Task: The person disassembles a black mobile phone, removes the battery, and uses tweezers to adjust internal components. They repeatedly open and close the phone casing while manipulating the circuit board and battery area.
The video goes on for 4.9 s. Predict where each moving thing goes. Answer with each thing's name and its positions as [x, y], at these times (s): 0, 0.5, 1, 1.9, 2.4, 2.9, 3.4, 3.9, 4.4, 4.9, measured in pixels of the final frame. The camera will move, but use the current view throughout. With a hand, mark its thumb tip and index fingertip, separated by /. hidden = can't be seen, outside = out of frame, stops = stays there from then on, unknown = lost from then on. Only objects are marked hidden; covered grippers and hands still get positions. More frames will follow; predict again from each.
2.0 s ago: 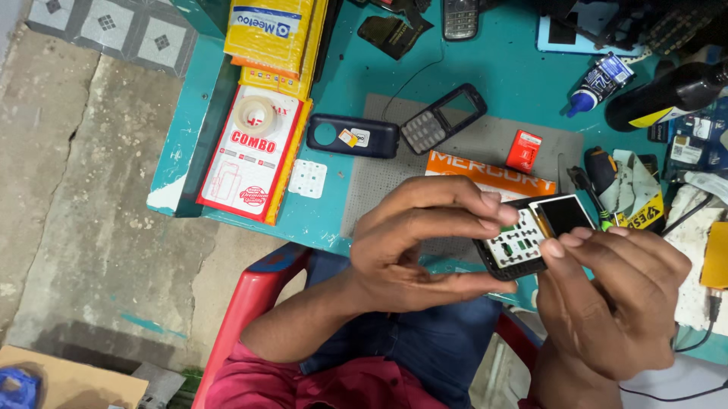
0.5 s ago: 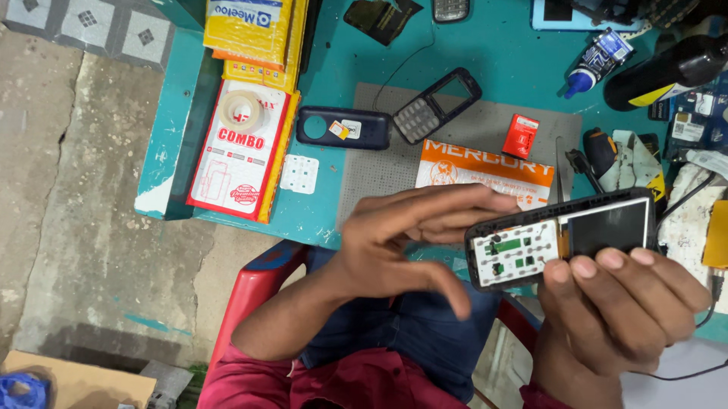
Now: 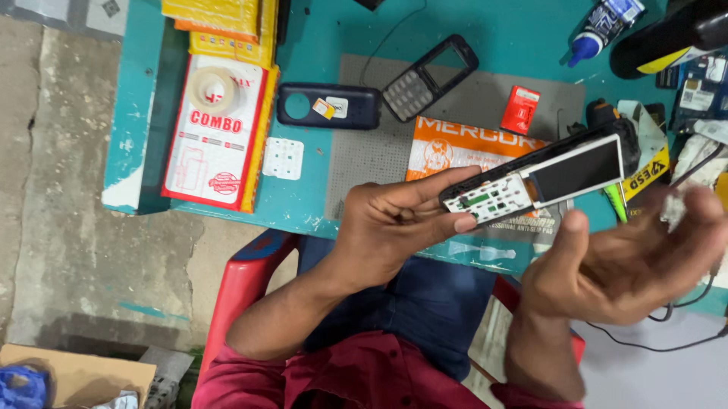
opened black phone body with screen and circuit board: [535, 182] [535, 202] [523, 228] [497, 217] [465, 210] [454, 210] [454, 195] [454, 187] [456, 193] [453, 194]
left hand: [467, 223]/[474, 167] [472, 244]/[478, 198] [458, 258]/[464, 227] [435, 231]/[443, 201] [444, 202]/[449, 176] [430, 203]/[438, 180] [421, 169]/[435, 167] [413, 171]/[429, 163] [406, 167]/[422, 160] [406, 165]/[422, 158]
right hand: [571, 216]/[671, 197] [513, 219]/[505, 206] [504, 235]/[503, 229] [492, 229]/[487, 208] [471, 226]/[474, 203] [467, 228]/[478, 204] [452, 218]/[470, 180] [431, 196]/[465, 171] [450, 222]/[494, 204] [451, 226]/[496, 196]

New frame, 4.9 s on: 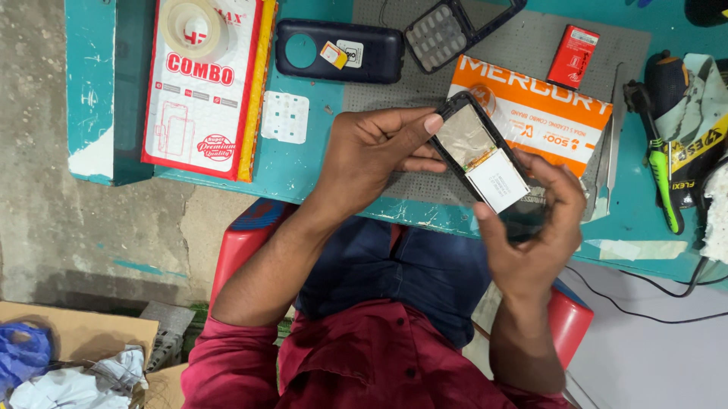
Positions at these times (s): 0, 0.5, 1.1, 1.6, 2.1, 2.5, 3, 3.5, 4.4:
opened black phone body with screen and circuit board: [483, 159] [480, 167] [475, 170] [471, 161] [470, 156] [468, 155] [473, 148] [461, 124] [473, 112]
left hand: [430, 121]/[446, 110] [454, 153]/[466, 126] [453, 153]/[463, 123] [449, 134]/[458, 113] [450, 130]/[455, 109] [449, 126]/[458, 105] [449, 136]/[462, 108] [438, 121]/[450, 86] [440, 120]/[451, 75]
right hand: [476, 196]/[537, 164] [469, 143]/[478, 124] [477, 135]/[483, 124] [453, 150]/[462, 114] [451, 159]/[460, 118] [463, 161]/[463, 112] [464, 143]/[467, 99] [460, 184]/[492, 144] [496, 169]/[527, 166]

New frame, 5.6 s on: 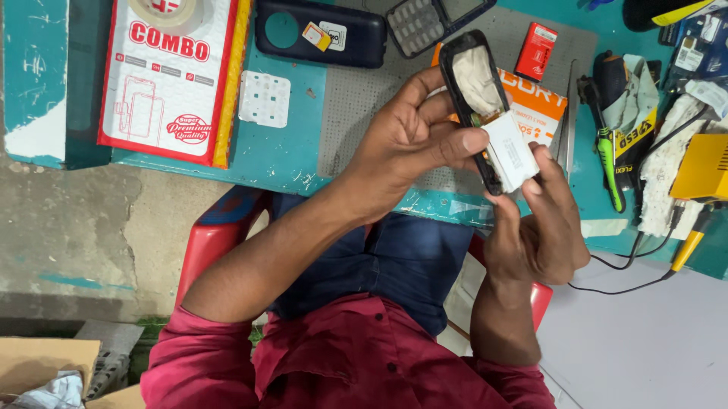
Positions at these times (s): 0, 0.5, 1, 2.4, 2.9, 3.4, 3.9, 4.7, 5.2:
opened black phone body with screen and circuit board: [486, 114] [489, 121] [486, 139] [467, 112] stops
left hand: [473, 139]/[471, 67] [473, 157]/[475, 77] [479, 176]/[491, 112] [456, 146]/[462, 84] [456, 149]/[460, 86] [456, 155]/[457, 85] [457, 153]/[460, 77] [459, 149]/[467, 89] [458, 145]/[467, 96]
right hand: [502, 179]/[532, 183] [513, 183]/[556, 165] [491, 125]/[554, 89] [463, 185]/[494, 167] [463, 179]/[500, 173] [466, 180]/[483, 178] [468, 181]/[482, 180] [464, 186]/[494, 189] [467, 185]/[484, 184]

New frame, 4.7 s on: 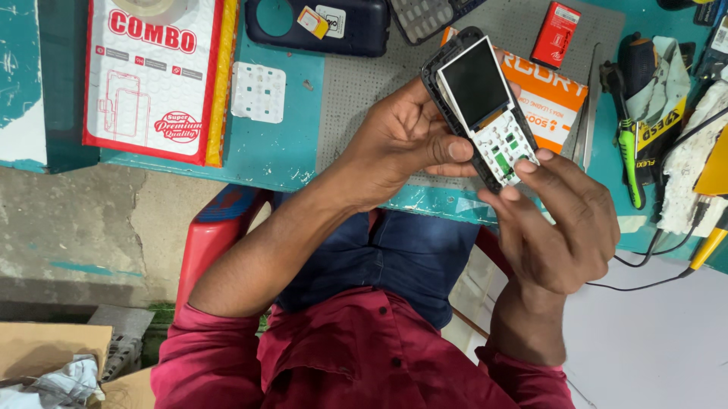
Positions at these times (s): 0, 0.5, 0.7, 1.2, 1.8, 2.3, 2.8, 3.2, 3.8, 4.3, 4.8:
left hand: [468, 147]/[480, 77] [467, 144]/[479, 86] [467, 144]/[481, 92] [465, 136]/[481, 84] [465, 135]/[481, 86] [467, 137]/[481, 86] [471, 155]/[484, 82] [473, 155]/[480, 83] [464, 145]/[478, 96] [472, 156]/[486, 111] [464, 163]/[484, 127]
right hand: [472, 187]/[506, 192] [475, 186]/[494, 187] [494, 175]/[507, 181] [491, 172]/[503, 185] [497, 168]/[507, 186] [497, 177]/[507, 187] [490, 159]/[521, 180] [501, 155]/[529, 178] [492, 157]/[500, 169] [488, 181]/[536, 153] [499, 165]/[506, 147]

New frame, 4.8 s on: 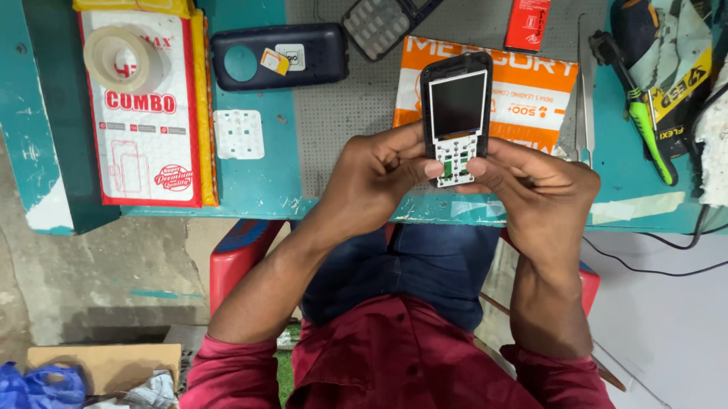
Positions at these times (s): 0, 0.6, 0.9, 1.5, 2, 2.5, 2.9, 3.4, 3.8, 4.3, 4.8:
opened black phone body with screen and circuit board: [456, 120] [446, 115] [465, 126] [492, 170] [486, 170] [482, 157] [479, 152] [483, 163] [488, 163] [538, 137] [457, 178]
left hand: [437, 166]/[454, 126] [428, 145]/[444, 121] [439, 147]/[455, 114] [483, 235]/[496, 220] [472, 205]/[493, 183] [462, 203]/[475, 196] [462, 206]/[473, 195] [472, 210]/[476, 195] [474, 204]/[481, 175] [459, 227]/[474, 170] [411, 186]/[442, 162]
right hand: [480, 161]/[484, 141] [468, 170]/[479, 149] [480, 166]/[488, 164] [531, 210]/[546, 216] [479, 241]/[508, 191] [481, 209]/[516, 191] [475, 203]/[517, 197] [488, 204]/[531, 196] [488, 194]/[536, 184] [503, 198]/[529, 207] [450, 223]/[453, 225]

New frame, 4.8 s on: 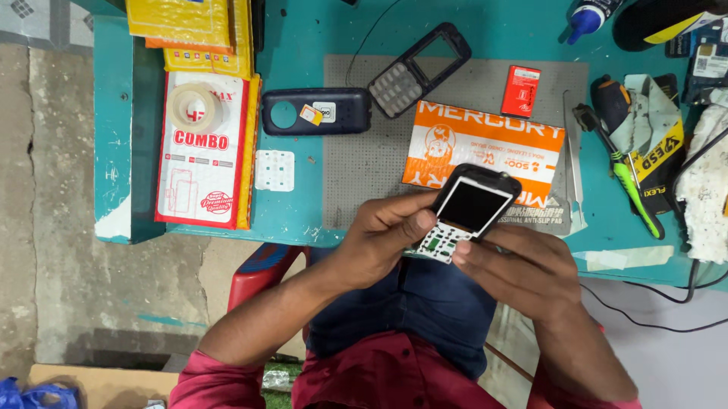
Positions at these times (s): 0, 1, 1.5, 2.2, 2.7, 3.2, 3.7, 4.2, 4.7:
opened black phone body with screen and circuit board: [464, 216] [468, 237] [471, 244] [463, 244] [469, 244] [465, 241] [491, 236] [483, 228] [472, 229]
left hand: [424, 221]/[451, 202] [446, 226]/[469, 216] [452, 238]/[471, 226] [454, 260]/[474, 230] [459, 272]/[472, 227] [451, 259]/[463, 212] [435, 255]/[454, 221] [436, 238]/[449, 208] [427, 243]/[443, 216]
right hand: [458, 254]/[459, 255] [524, 227]/[525, 208] [508, 241]/[515, 225] [511, 243]/[516, 219] [501, 238]/[511, 220] [524, 232]/[531, 221] [552, 230]/[555, 223] [541, 218]/[544, 210] [526, 215]/[533, 205]

